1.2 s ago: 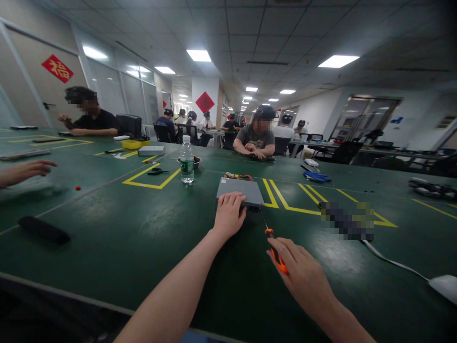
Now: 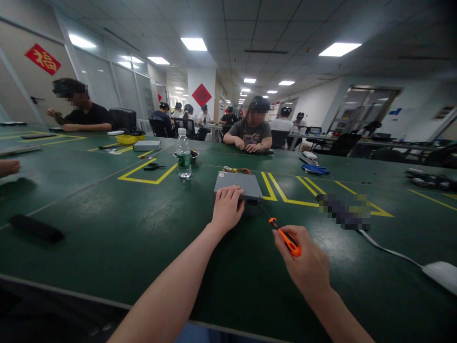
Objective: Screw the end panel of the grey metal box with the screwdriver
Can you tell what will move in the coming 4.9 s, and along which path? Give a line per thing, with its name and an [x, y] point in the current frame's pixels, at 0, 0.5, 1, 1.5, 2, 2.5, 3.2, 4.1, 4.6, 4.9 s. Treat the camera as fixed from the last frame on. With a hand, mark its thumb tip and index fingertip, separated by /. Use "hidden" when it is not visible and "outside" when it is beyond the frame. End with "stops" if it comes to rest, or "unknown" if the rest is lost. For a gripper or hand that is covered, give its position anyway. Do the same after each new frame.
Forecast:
orange and black screwdriver: [277, 229] [275, 229] [277, 227] [274, 227] [273, 227] [271, 230] [270, 228] [265, 232] [258, 228] [257, 228]
right hand: [276, 236]/[281, 233] [272, 240]/[274, 235] [274, 241]/[273, 235] [274, 240]/[273, 233] [274, 240]/[271, 229] [271, 241]/[269, 237] [271, 239]/[270, 235] [263, 234]/[265, 239] [255, 229]/[257, 234] [256, 230]/[257, 234]

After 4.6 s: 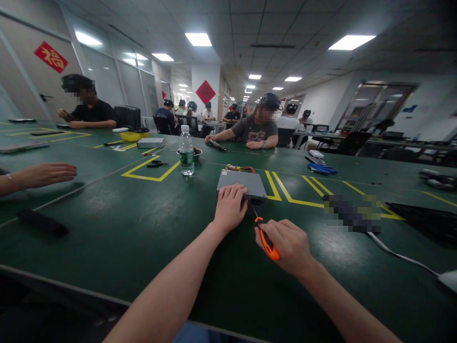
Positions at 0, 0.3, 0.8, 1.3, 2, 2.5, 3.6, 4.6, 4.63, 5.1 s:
left hand: [246, 201]/[249, 192] [246, 201]/[249, 192] [254, 208]/[254, 210] [249, 206]/[254, 198] [244, 200]/[248, 191] stops
right hand: [259, 230]/[261, 235] [259, 230]/[260, 234] [254, 234]/[256, 228] [257, 249]/[256, 243] [256, 254]/[259, 239] [257, 257]/[255, 238] [256, 259]/[247, 242] [260, 236]/[266, 235] [259, 235]/[264, 236] [258, 227]/[257, 232]

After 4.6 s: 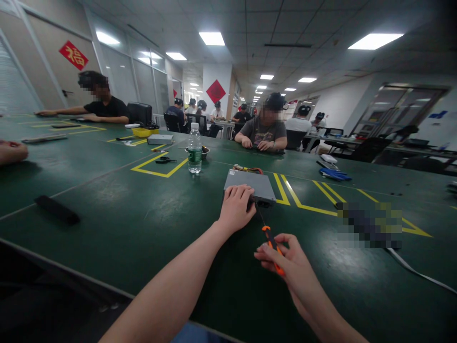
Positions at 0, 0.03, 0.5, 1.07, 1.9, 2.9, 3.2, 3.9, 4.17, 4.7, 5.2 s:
orange and black screwdriver: [268, 236] [267, 238] [264, 236] [262, 235] [263, 236] [266, 240] [277, 242] [278, 241] stops
right hand: [267, 240]/[273, 239] [266, 239]/[271, 240] [265, 231]/[263, 235] [262, 230]/[254, 232] [261, 229]/[259, 233] [267, 231]/[260, 238] [276, 234]/[270, 241] [278, 233]/[271, 239] [278, 233]/[271, 239] [276, 234]/[268, 233] [279, 234]/[273, 232]

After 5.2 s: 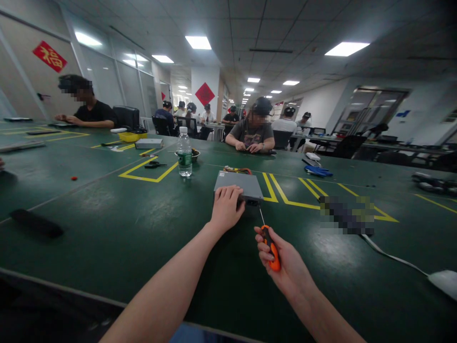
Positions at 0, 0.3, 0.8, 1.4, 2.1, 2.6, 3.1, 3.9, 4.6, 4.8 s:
orange and black screwdriver: [266, 234] [269, 235] [267, 234] [267, 233] [266, 234] [265, 234] [268, 234] [266, 234] [253, 234] [252, 234]
right hand: [267, 230]/[261, 229] [265, 229]/[265, 232] [263, 227]/[264, 231] [267, 227]/[263, 228] [265, 227]/[262, 230] [265, 227]/[260, 229] [267, 228]/[261, 229] [266, 228]/[260, 229] [253, 226]/[247, 231] [253, 226]/[247, 231]

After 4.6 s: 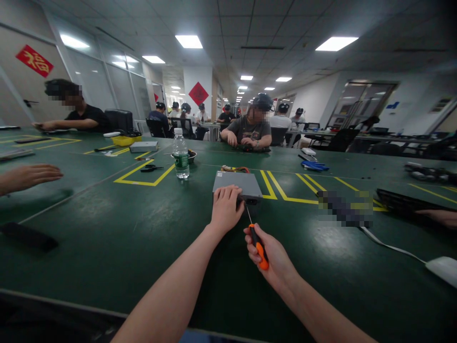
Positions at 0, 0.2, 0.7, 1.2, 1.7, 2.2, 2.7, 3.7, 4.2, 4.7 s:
left hand: [242, 202]/[243, 192] [242, 202]/[243, 192] [245, 205]/[247, 205] [245, 204]/[247, 204] [242, 203]/[248, 192] stops
right hand: [253, 225]/[248, 231] [254, 225]/[248, 230] [253, 223]/[250, 226] [263, 270]/[242, 255] [244, 255]/[234, 252] [249, 254]/[249, 245] [249, 251]/[252, 242] [246, 257]/[245, 245] [247, 253]/[250, 243] [249, 255]/[250, 243]

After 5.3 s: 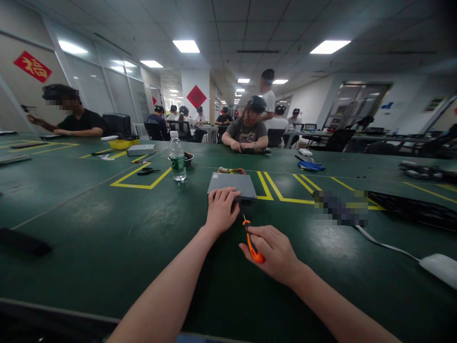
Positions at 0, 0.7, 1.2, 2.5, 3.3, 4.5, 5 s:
orange and black screwdriver: [248, 230] [252, 229] [247, 230] [244, 228] [245, 231] [262, 232] [267, 228]
right hand: [246, 246]/[246, 243] [252, 238]/[248, 239] [246, 259]/[240, 239] [241, 266]/[241, 242] [250, 249]/[238, 241] [261, 237]/[263, 239] [266, 233]/[268, 234]

